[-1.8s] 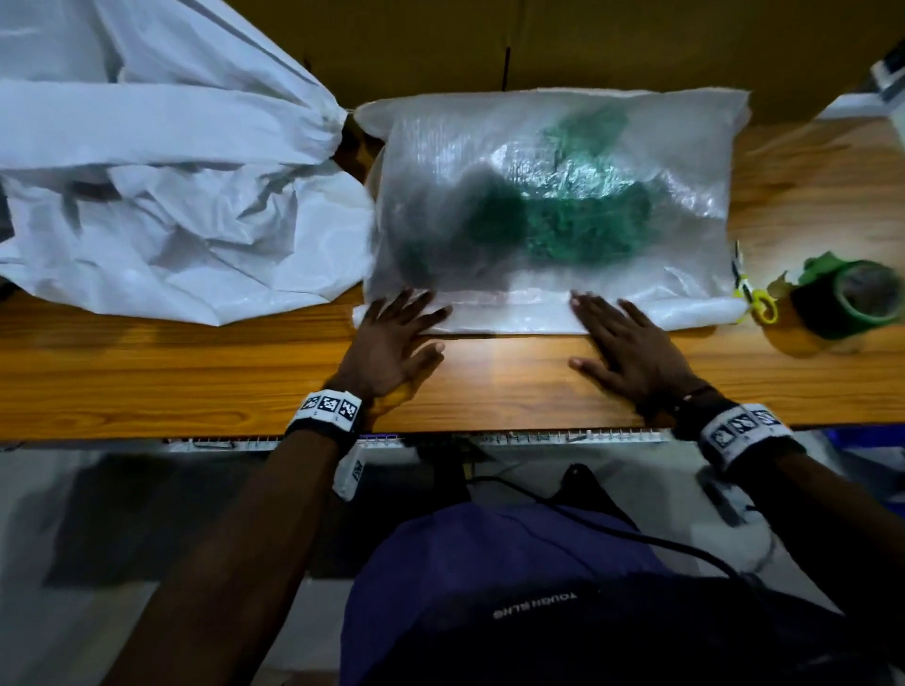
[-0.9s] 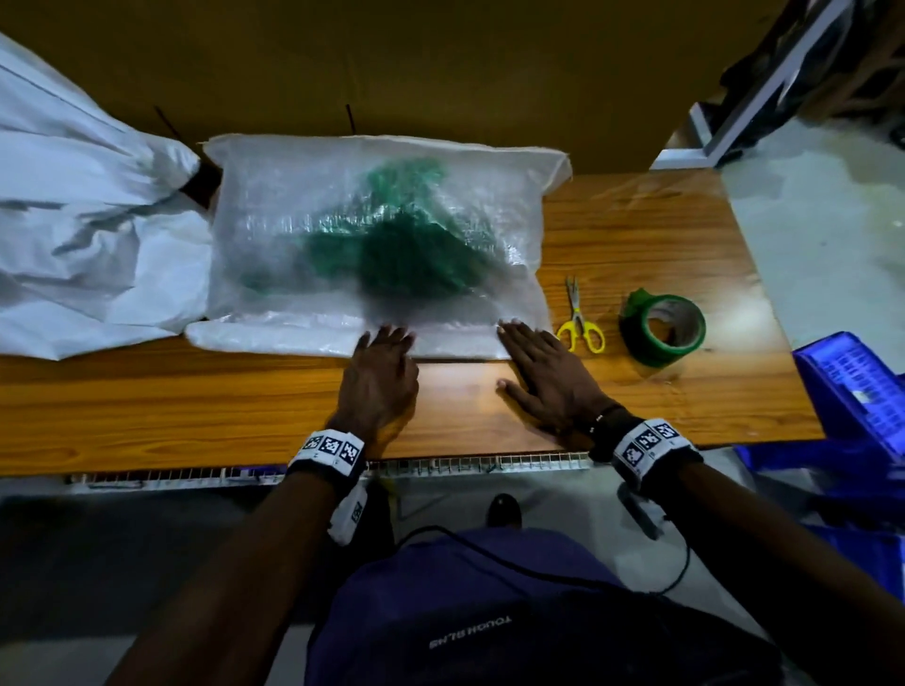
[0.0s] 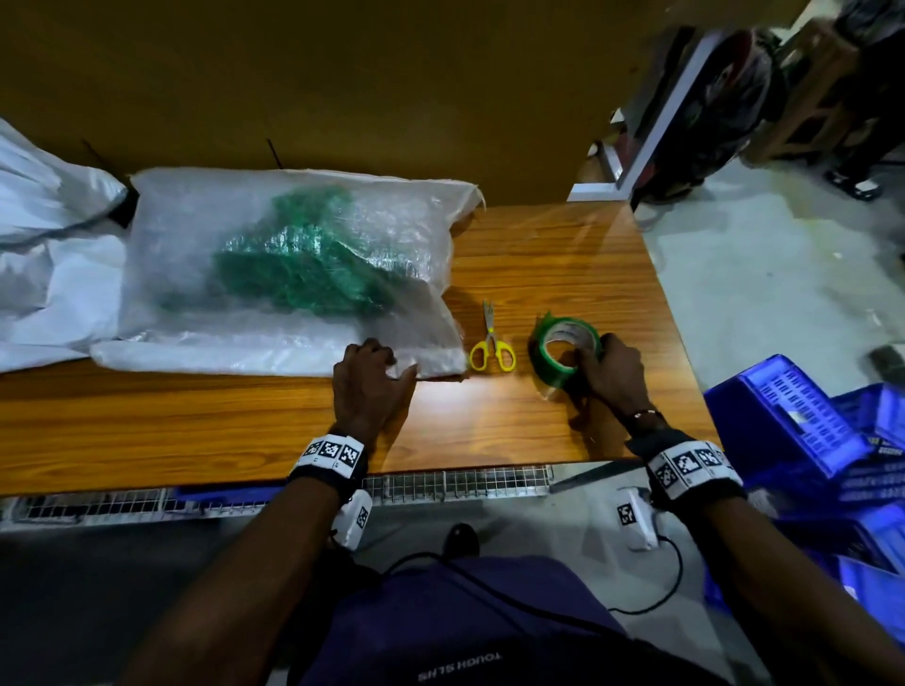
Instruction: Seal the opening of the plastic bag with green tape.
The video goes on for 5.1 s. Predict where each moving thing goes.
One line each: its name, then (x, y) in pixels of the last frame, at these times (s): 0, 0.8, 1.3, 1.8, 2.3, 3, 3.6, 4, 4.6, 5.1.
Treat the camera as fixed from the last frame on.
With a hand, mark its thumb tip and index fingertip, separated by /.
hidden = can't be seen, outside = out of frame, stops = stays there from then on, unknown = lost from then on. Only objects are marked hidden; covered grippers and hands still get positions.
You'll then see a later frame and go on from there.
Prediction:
translucent plastic bag with green contents: (294, 272) (288, 267) (294, 268) (271, 266) (272, 266) (280, 266) (296, 292) (325, 293) (310, 293) (310, 293)
green tape roll: (566, 349) (405, 343) (266, 334) (209, 351) (201, 351) (191, 351) (214, 402) (205, 394) (196, 397) (196, 396)
left hand: (416, 368)/(394, 371) (302, 380)/(318, 366) (167, 372)/(196, 360) (157, 353)/(172, 372) (154, 354)/(154, 353) (113, 346)/(123, 324) (129, 402)/(135, 406) (117, 429)/(109, 416) (105, 427)/(98, 419) (90, 424)/(95, 424)
right hand: (582, 341)/(597, 355) (415, 356)/(424, 317) (275, 353)/(286, 304) (211, 369)/(224, 320) (206, 371)/(200, 328) (194, 380)/(198, 316) (220, 425)/(192, 367) (225, 414)/(201, 361) (218, 412)/(175, 366) (221, 418)/(170, 368)

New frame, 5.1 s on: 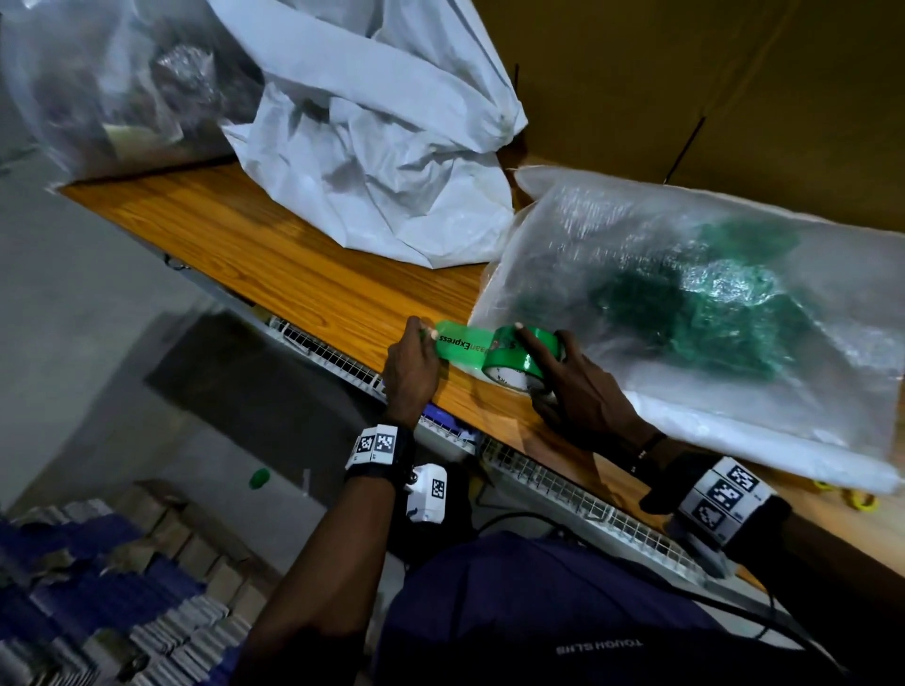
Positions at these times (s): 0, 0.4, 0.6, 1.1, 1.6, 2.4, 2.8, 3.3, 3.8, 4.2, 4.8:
green tape roll: (520, 358) (519, 357) (520, 359) (521, 360) (517, 354) (540, 361) (535, 361) (559, 369) (561, 368) (583, 376) (610, 392)
left hand: (427, 335)/(428, 336) (443, 346)/(431, 339) (442, 345)/(437, 340) (460, 339)/(447, 340) (461, 368)/(471, 338) (486, 400)/(475, 344) (489, 398)/(482, 342) (499, 402)/(484, 344) (512, 421)/(507, 358) (536, 417)/(525, 356) (565, 430)/(545, 365)
right hand: (535, 392)/(522, 327) (525, 383)/(521, 326) (528, 389)/(525, 332) (527, 384)/(524, 332) (528, 383)/(538, 328) (550, 382)/(544, 330) (536, 382)/(554, 331) (567, 391)/(563, 326) (559, 391)/(566, 327) (586, 413)/(605, 341) (609, 423)/(625, 356)

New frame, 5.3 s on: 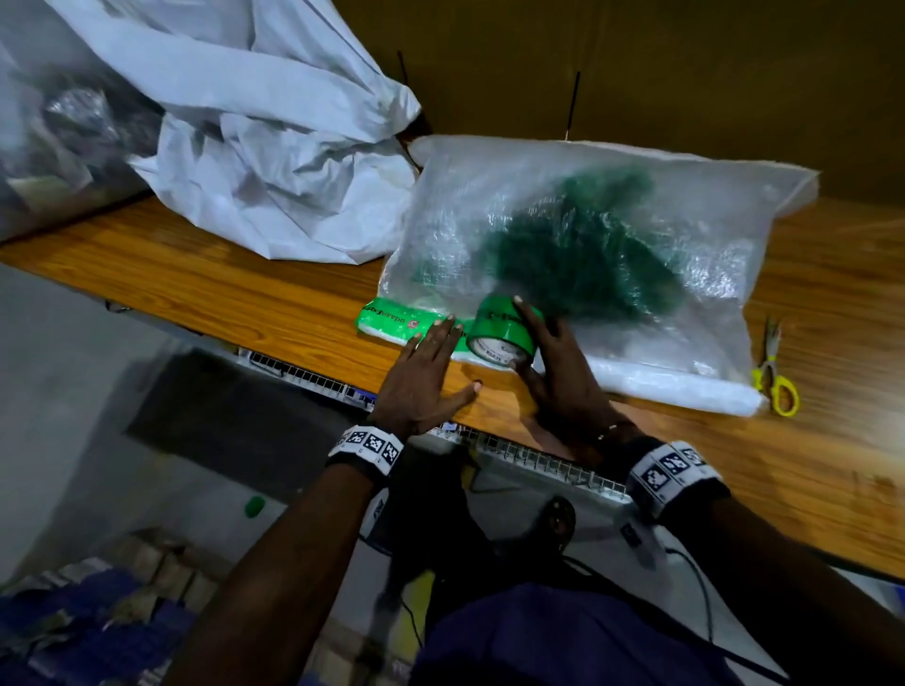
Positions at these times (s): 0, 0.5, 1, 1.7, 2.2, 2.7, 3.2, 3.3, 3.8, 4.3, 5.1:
translucent plastic bag with green contents: (577, 266) (577, 269) (573, 266) (572, 266) (575, 261) (560, 253) (554, 248) (548, 246) (541, 242) (539, 246) (534, 237)
green tape roll: (502, 334) (537, 343) (564, 344) (597, 358) (635, 367) (602, 352) (627, 356) (617, 352) (639, 352) (660, 362) (679, 364)
left hand: (477, 382)/(457, 324) (511, 387)/(485, 327) (518, 383)/(490, 327) (555, 395)/(527, 332) (562, 406)/(538, 337) (570, 396)/(549, 330) (592, 394)/(572, 334) (585, 391)/(570, 329) (581, 386)/(561, 318) (608, 410)/(594, 337) (628, 414)/(614, 335)
right hand: (514, 354)/(523, 300) (540, 374)/(557, 309) (573, 371)/(582, 308) (599, 381)/(614, 320) (643, 386)/(641, 327) (606, 376)/(621, 318) (628, 384)/(658, 329) (616, 376)/(649, 320) (651, 378)/(660, 314) (670, 385)/(675, 323) (695, 388)/(697, 321)

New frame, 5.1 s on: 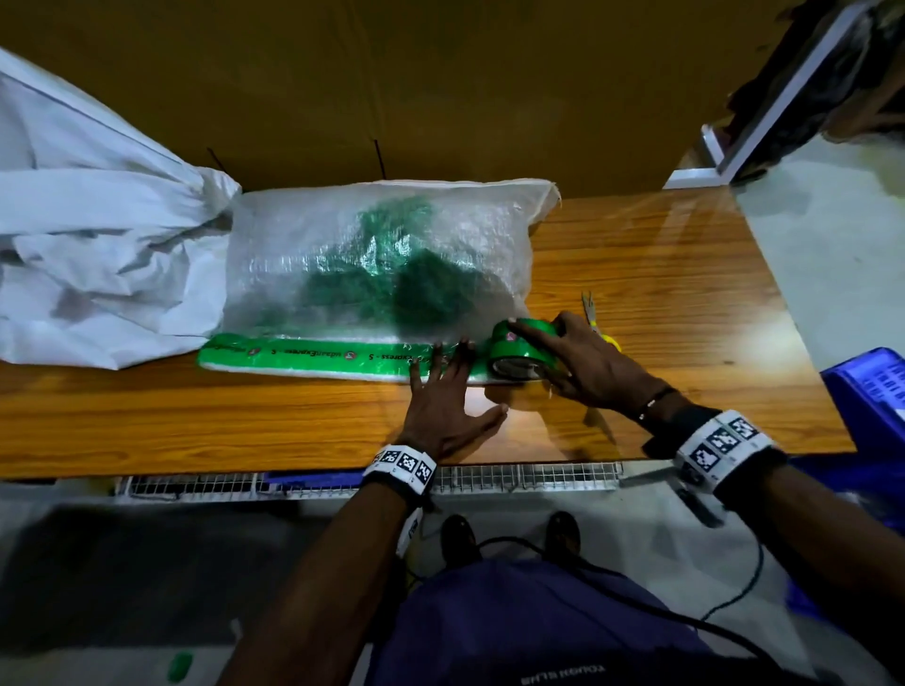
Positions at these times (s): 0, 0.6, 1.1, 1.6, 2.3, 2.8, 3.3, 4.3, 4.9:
translucent plastic bag with green contents: (376, 280) (380, 281) (382, 284) (397, 283) (384, 279) (385, 276) (389, 273) (380, 276) (367, 281)
green tape roll: (522, 349) (521, 349) (535, 347) (545, 347) (552, 341) (589, 337) (609, 338) stops
yellow-handled scissors: (594, 324) (594, 324) (594, 324) (594, 324) (594, 324) (604, 303) (600, 301) (627, 308) (627, 308)
left hand: (503, 405)/(471, 342) (522, 411)/(481, 355) (527, 398)/(486, 353) (537, 408)/(497, 353) (547, 395)/(501, 343) (555, 391)/(512, 345) (554, 389)/(516, 344) (478, 402)/(471, 359) (444, 404)/(449, 350)
right hand: (540, 364)/(521, 311) (536, 369)/(523, 314) (549, 367)/(539, 315) (564, 361)/(544, 312) (569, 357)/(550, 312) (603, 349)/(584, 303) (622, 345)/(594, 308) (529, 392)/(525, 359) (486, 390)/(502, 352)

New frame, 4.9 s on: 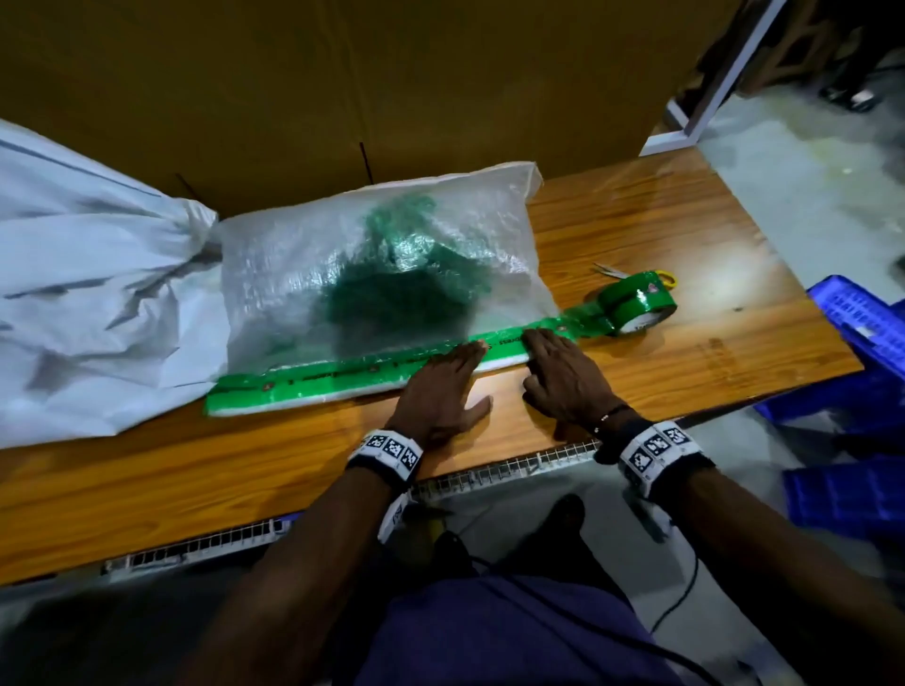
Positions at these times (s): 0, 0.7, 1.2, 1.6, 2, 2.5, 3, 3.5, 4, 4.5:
left hand: (488, 401)/(480, 346) (401, 412)/(399, 361) (421, 401)/(414, 363) (472, 398)/(468, 353) (479, 391)/(472, 353) (474, 399)/(472, 360) (473, 404)/(469, 362) (434, 410)/(430, 359) (366, 425)/(370, 374) (301, 425)/(311, 379)
right hand: (529, 378)/(531, 338) (447, 396)/(439, 354) (495, 394)/(504, 365) (533, 385)/(533, 350) (544, 380)/(548, 350) (552, 387)/(547, 350) (536, 385)/(546, 364) (502, 387)/(506, 366) (477, 402)/(467, 357) (475, 402)/(467, 359)

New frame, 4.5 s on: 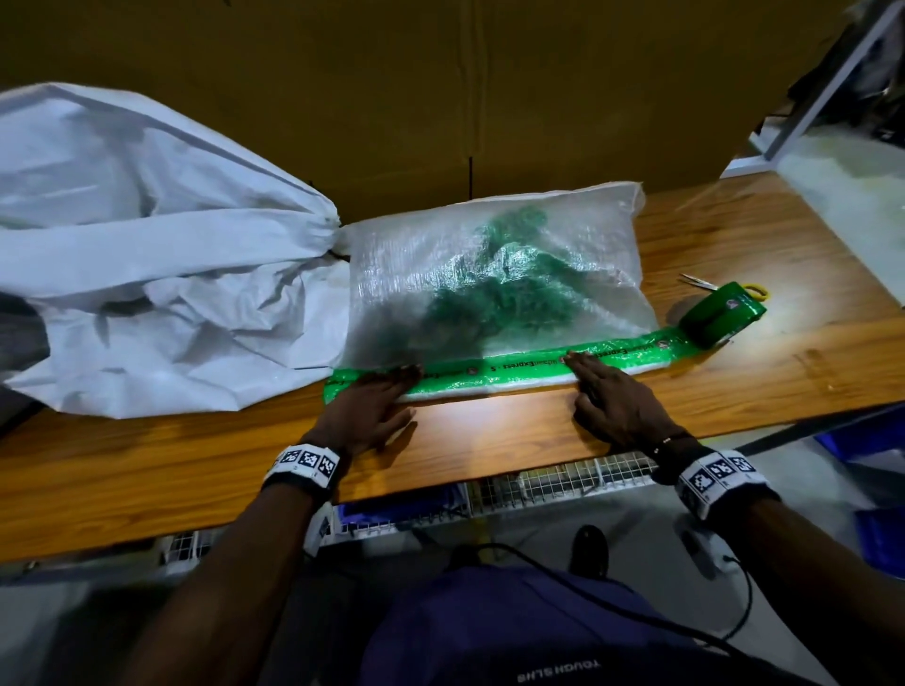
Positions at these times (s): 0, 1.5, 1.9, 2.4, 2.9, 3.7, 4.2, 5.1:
translucent plastic bag with green contents: (495, 297) (494, 297) (497, 295) (497, 296) (494, 298) (526, 263) (534, 238) (509, 209)
green tape roll: (721, 315) (721, 315) (721, 315) (721, 315) (716, 317) (744, 267) (753, 257) (685, 164)
left hand: (413, 408)/(420, 368) (548, 401)/(551, 363) (538, 392)/(540, 358) (578, 373)/(571, 356) (662, 373)/(651, 349) (690, 283)/(660, 277) (695, 202)/(679, 206) (741, 57)/(686, 100)
right hand: (580, 396)/(567, 356) (610, 382)/(602, 354) (620, 380)/(603, 353) (703, 360)/(683, 323) (764, 337)/(753, 285) (799, 258)/(774, 226) (842, 235)/(812, 201) (776, 153)/(771, 127)

